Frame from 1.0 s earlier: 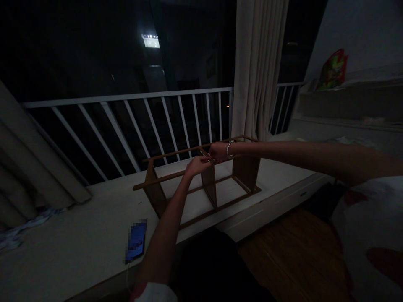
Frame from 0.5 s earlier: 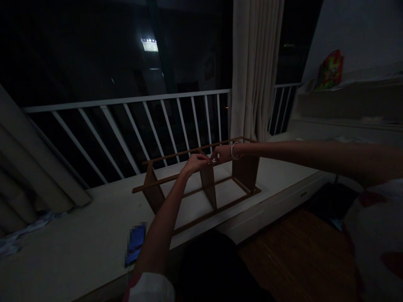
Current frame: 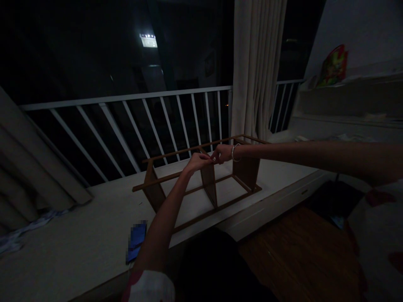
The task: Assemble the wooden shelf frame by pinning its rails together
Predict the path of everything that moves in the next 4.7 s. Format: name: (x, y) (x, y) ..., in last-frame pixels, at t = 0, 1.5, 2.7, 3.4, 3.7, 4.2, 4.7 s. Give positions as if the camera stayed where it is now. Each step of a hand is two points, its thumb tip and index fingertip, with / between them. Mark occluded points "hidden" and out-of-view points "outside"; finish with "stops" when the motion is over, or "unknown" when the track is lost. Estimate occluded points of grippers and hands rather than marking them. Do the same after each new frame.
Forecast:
small metal hex key: (212, 157) (207, 155) stops
left hand: (214, 161)/(211, 161) (212, 163)/(210, 162) (203, 158)/(204, 159) (202, 159)/(203, 159) (201, 159)/(202, 159) (201, 159)/(203, 158) (201, 162)/(202, 150)
right hand: (220, 163)/(213, 161) (213, 162)/(211, 164) (213, 157)/(209, 157) stops

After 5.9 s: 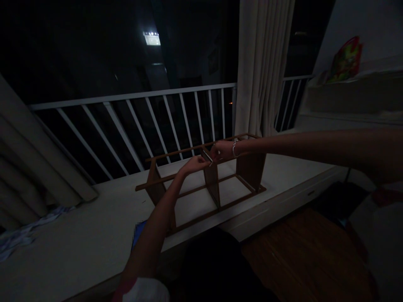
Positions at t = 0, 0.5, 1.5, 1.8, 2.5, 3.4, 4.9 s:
left hand: (211, 164)/(207, 168) (211, 162)/(208, 167) (206, 171)/(198, 173) (206, 170)/(199, 173) (206, 170)/(200, 173) (205, 171)/(198, 174) (205, 171)/(196, 173)

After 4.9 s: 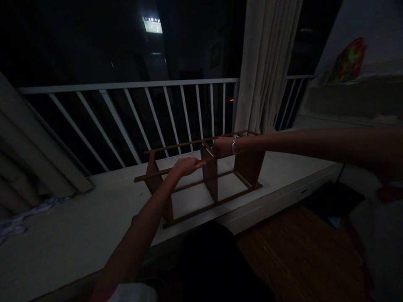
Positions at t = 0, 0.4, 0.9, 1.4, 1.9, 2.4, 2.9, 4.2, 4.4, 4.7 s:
small metal hex key: (211, 150) (210, 153) (212, 151) (218, 153) (211, 152) (207, 152) (210, 151) (206, 153) (203, 155) (202, 153)
right hand: (218, 157)/(218, 157) (215, 155)/(214, 153) (216, 153)/(216, 153) (221, 157)/(218, 155) (219, 159)/(215, 160) (209, 158)/(207, 156) (214, 151)/(212, 149) (211, 164)/(211, 161) (203, 163)/(207, 158) (201, 158)/(204, 156)

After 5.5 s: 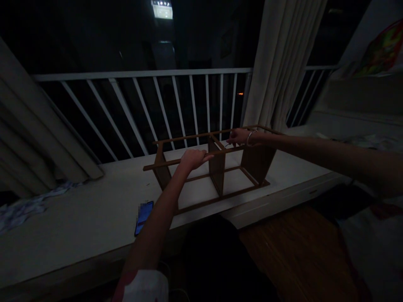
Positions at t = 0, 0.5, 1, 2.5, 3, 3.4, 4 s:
right hand: (228, 142)/(233, 145) (234, 149)/(238, 148) (234, 151)/(238, 150) (234, 151)/(235, 153) (234, 150)/(236, 149) (227, 150)/(233, 152) (231, 131)/(234, 130)

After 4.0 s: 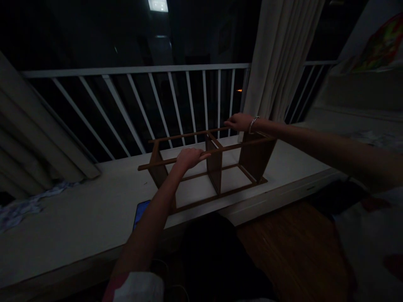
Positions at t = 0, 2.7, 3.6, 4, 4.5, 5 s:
wooden shelf frame: (214, 164) (194, 150) (196, 152) (191, 156) (176, 159) (175, 159)
small dark screw: hidden (144, 180) (153, 178) (162, 163) (163, 151) (181, 142)
left hand: (211, 156)/(200, 157) (148, 181)/(149, 182) (152, 177)/(153, 180) (163, 162)/(164, 166) (166, 154)/(164, 156) (185, 145)/(183, 145)
right hand: (227, 129)/(231, 128) (207, 147)/(208, 147) (207, 146)/(209, 146) (196, 147)/(199, 148) (176, 149)/(181, 150) (189, 127)/(193, 137)

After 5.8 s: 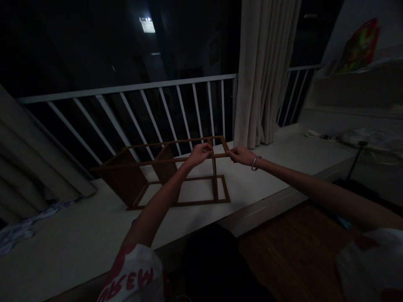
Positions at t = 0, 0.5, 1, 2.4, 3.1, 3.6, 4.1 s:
right hand: (227, 152)/(233, 161) (229, 154)/(233, 161) (223, 152)/(225, 153) (223, 154)/(223, 156) (223, 153)/(222, 156) (217, 145)/(218, 150) (215, 151)/(215, 151)

